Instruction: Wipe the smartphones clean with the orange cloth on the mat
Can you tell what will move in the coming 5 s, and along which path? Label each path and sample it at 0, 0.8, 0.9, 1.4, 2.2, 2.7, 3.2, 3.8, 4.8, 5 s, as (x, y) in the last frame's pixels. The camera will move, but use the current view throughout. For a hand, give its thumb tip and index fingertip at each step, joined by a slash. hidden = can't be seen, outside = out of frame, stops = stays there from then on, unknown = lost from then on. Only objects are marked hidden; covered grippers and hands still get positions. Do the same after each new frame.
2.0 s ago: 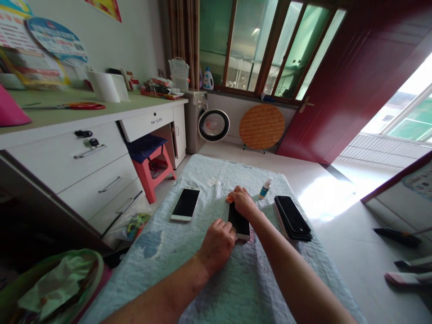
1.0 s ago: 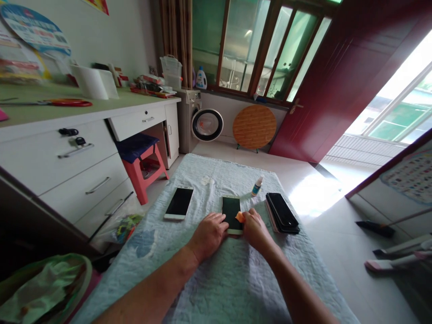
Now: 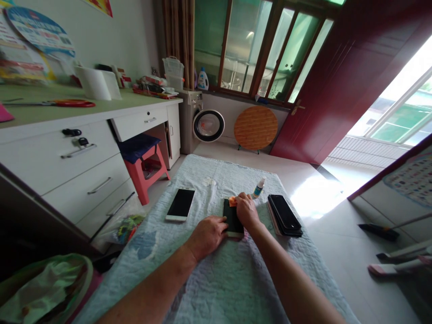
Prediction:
small orange cloth: (233, 202) (228, 228) (235, 233) (229, 238) (237, 241) (224, 239) (239, 240) (239, 215) (226, 203) (220, 212)
left hand: (227, 233)/(229, 230) (226, 238)/(230, 220) (223, 240)/(230, 219) (221, 228)/(231, 219) (222, 227)/(230, 219) (221, 228)/(231, 220) (219, 236)/(230, 219) (228, 239)/(230, 219) (230, 238)/(229, 207) (230, 239)/(223, 198)
right hand: (239, 202)/(234, 205) (234, 233)/(225, 237) (243, 234)/(233, 241) (234, 238)/(231, 239) (241, 237)/(238, 239) (225, 236)/(223, 235) (244, 238)/(239, 239) (245, 217)/(239, 215) (230, 202)/(226, 205) (220, 213)/(218, 217)

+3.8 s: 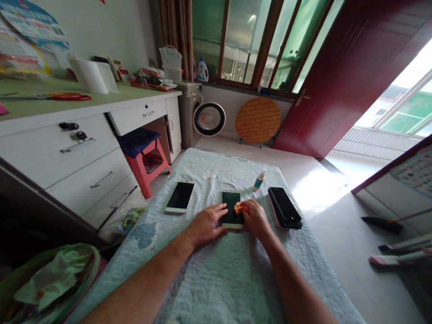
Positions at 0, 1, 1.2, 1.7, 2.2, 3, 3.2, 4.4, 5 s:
small orange cloth: (238, 208) (225, 196) (219, 205) (219, 210) (221, 194) (235, 193) (230, 206) (236, 198) (238, 219)
left hand: (227, 231)/(230, 211) (229, 230)/(228, 199) (229, 231)/(222, 191) (228, 228)/(220, 193) (230, 228)/(230, 221) (231, 228)/(230, 221) (232, 227)/(229, 221) (232, 228)/(226, 225) (230, 228)/(229, 222)
right hand: (245, 210)/(238, 208) (230, 195)/(225, 198) (219, 205)/(217, 210) (220, 212)/(218, 216) (223, 193)/(221, 198) (235, 199)/(232, 196) (231, 216)/(228, 213) (240, 201)/(235, 200) (241, 223)/(239, 223)

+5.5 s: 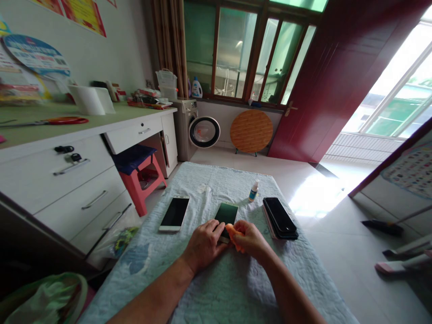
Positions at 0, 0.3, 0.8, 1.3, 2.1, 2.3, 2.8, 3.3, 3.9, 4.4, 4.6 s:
cream-backed smartphone: (225, 221) (223, 217) (219, 222) (221, 226) (222, 227) (223, 229) (222, 228) (223, 231) stops
small orange cloth: (233, 234) (230, 232) (238, 219) (228, 220) (220, 232) (226, 223) (218, 239) (223, 226) (218, 207) (230, 208) (231, 208)
left hand: (226, 244)/(227, 226) (220, 231)/(222, 223) (218, 231)/(216, 215) (221, 249)/(220, 219) (220, 255)/(219, 223) (220, 255)/(219, 222) (220, 255)/(218, 225) stops
right hand: (231, 237)/(233, 234) (227, 232)/(231, 232) (238, 219)/(238, 220) (235, 222)/(228, 222) (225, 228)/(221, 235) (230, 221)/(225, 226) (220, 239)/(217, 245) (226, 224)/(222, 227) (222, 205)/(219, 210) (233, 206)/(232, 211) (233, 206)/(232, 211)

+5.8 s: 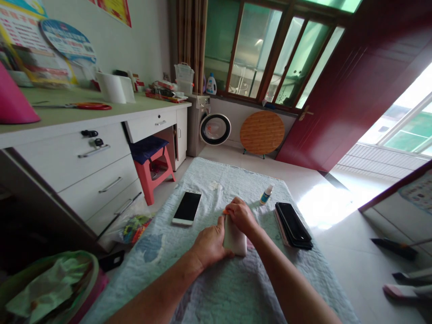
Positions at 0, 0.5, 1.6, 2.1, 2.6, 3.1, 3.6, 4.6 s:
small orange cloth: (225, 212) (225, 226) (225, 222) (226, 207) (239, 206) (238, 205) (234, 205) (242, 243)
left hand: (232, 255)/(226, 220) (231, 252)/(222, 211) (236, 252)/(238, 234) (238, 251)/(236, 239) (238, 252)/(235, 244) stops
right hand: (227, 209)/(225, 215) (225, 227)/(223, 233) (225, 221)/(226, 225) (226, 205)/(225, 209) (240, 204)/(241, 209) (239, 204)/(239, 209) (237, 202)/(234, 207) (244, 241)/(245, 249)

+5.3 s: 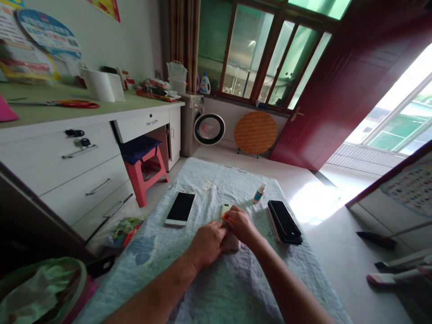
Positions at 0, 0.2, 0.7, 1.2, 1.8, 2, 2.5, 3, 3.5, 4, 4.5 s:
small orange cloth: (223, 217) (229, 229) (221, 208) (220, 206) (240, 208) (240, 217) (238, 247) (235, 211) (224, 203) (236, 206) (229, 205)
left hand: (230, 248)/(230, 237) (229, 243)/(228, 241) (225, 246)/(224, 246) stops
right hand: (228, 218)/(224, 223) (232, 229)/(228, 235) (224, 209)/(220, 213) (223, 206)/(218, 209) (242, 207)/(240, 210) (242, 217)/(240, 220) (243, 247)/(239, 254) (238, 212)/(234, 215) (225, 203)/(224, 205) (236, 205)/(235, 208) (233, 204)/(229, 207)

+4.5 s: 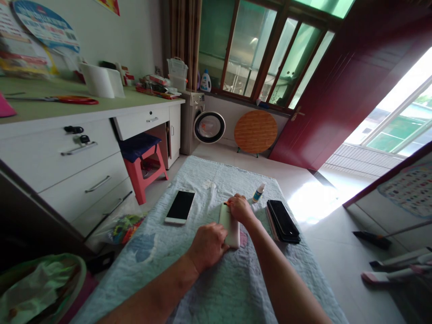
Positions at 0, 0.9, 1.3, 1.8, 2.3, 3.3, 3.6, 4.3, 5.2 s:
small orange cloth: (228, 203) (232, 239) (229, 204) hidden hidden (222, 249) (217, 243) (228, 247) (241, 247)
left hand: (227, 246)/(223, 244) (228, 242)/(224, 244) (225, 243)/(222, 243) (224, 244)/(224, 230) (224, 244)/(227, 211) (219, 230)/(229, 229) stops
right hand: (232, 203)/(228, 206) (235, 236)/(235, 244) (231, 204)/(228, 208) (218, 223)/(216, 226) (221, 241)/(214, 244) (222, 250)/(221, 254) (218, 244)/(215, 247) (230, 246)/(227, 248) (242, 245)/(238, 247)

